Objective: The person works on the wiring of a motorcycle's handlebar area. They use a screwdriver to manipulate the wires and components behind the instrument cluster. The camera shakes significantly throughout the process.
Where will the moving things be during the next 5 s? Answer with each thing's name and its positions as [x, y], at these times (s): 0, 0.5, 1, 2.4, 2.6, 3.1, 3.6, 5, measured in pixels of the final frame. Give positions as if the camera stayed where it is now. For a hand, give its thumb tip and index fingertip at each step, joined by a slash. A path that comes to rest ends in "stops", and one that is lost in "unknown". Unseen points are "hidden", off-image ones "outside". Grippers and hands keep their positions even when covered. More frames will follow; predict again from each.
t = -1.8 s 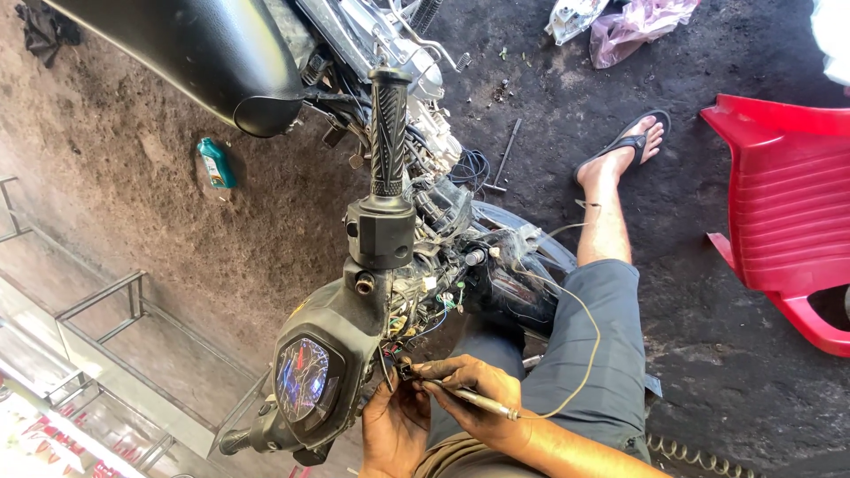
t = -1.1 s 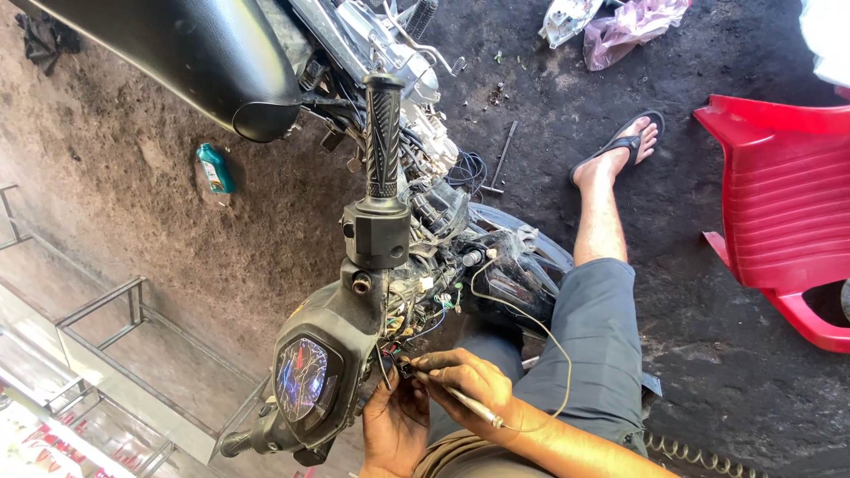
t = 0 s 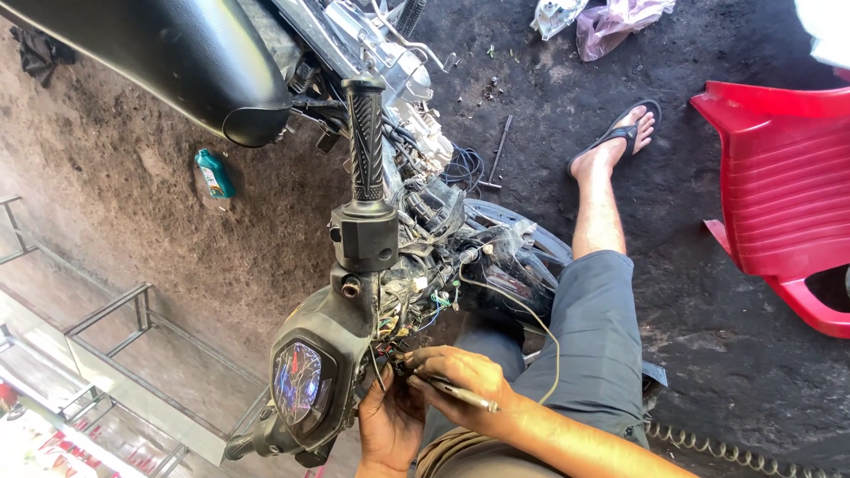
metal screwdriver-like test probe with wire lead: [458, 392] [461, 378] [450, 378] [468, 371] [468, 372] [457, 386] [450, 396] [452, 374]
right hand: [414, 386]/[423, 371] [417, 378]/[427, 362] [416, 378]/[425, 362] [422, 374]/[433, 361] [422, 377]/[434, 362] [560, 175]/[608, 142] [599, 126]/[652, 103] [596, 124]/[654, 103]

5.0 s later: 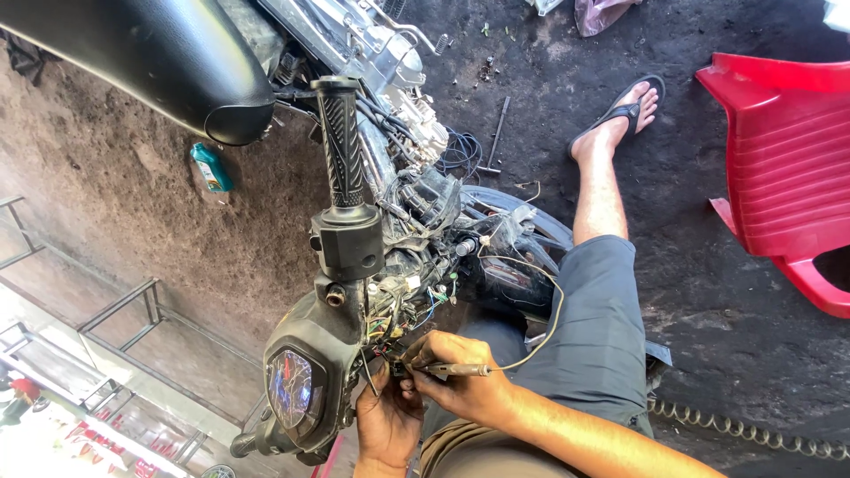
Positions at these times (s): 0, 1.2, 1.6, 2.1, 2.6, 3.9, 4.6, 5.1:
metal screwdriver-like test probe with wire lead: [452, 369] [458, 383] [452, 379] [454, 377] [496, 366] [471, 394] [478, 382] [472, 393]
right hand: [588, 105]/[649, 79] [596, 98]/[646, 82] [595, 95]/[647, 81] [593, 108]/[649, 79] [601, 91]/[645, 78] [586, 79]/[641, 83] [579, 93]/[644, 89] [586, 81]/[646, 86]

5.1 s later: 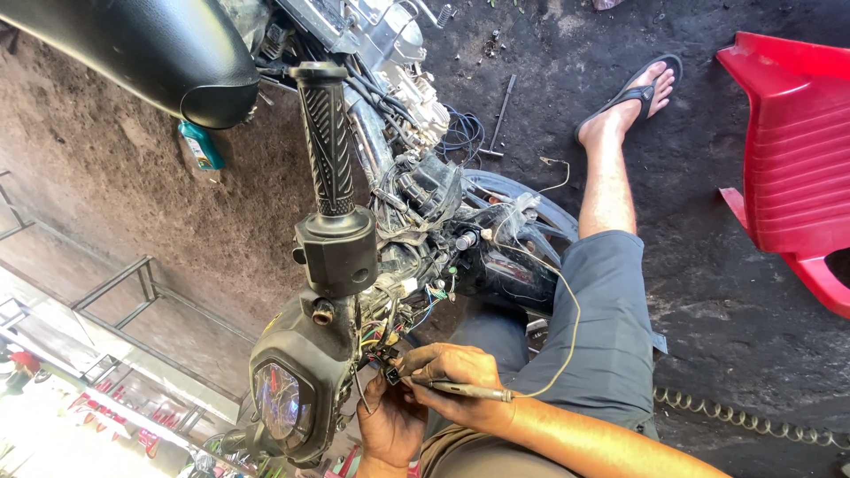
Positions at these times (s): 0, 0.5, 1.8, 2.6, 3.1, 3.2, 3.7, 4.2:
right hand: [597, 61]/[663, 68] [587, 87]/[662, 70] [601, 76]/[656, 71] [588, 92]/[655, 66] [579, 87]/[653, 67] [578, 88]/[653, 70] [606, 76]/[654, 69] [581, 95]/[646, 76]

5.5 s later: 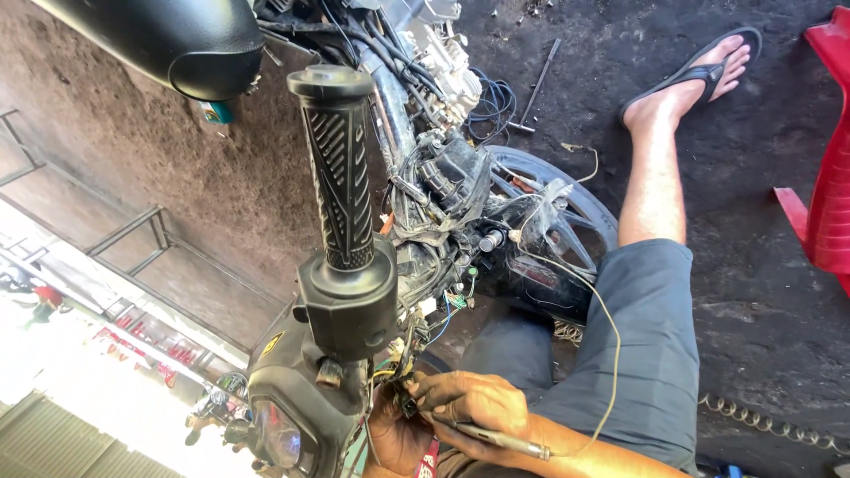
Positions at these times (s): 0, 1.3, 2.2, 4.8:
metal screwdriver-like test probe with wire lead: [497, 438] [510, 464] [513, 417] [544, 377]
small black wiring connector: [406, 402] [381, 409] [422, 418] [447, 433]
left hand: [398, 403]/[406, 383] [365, 417]/[382, 398] [414, 430]/[414, 407] [429, 433]/[448, 405]
right hand: [638, 60]/[736, 45] [460, 447]/[462, 443] [456, 432]/[433, 420] [670, 87]/[684, 84]

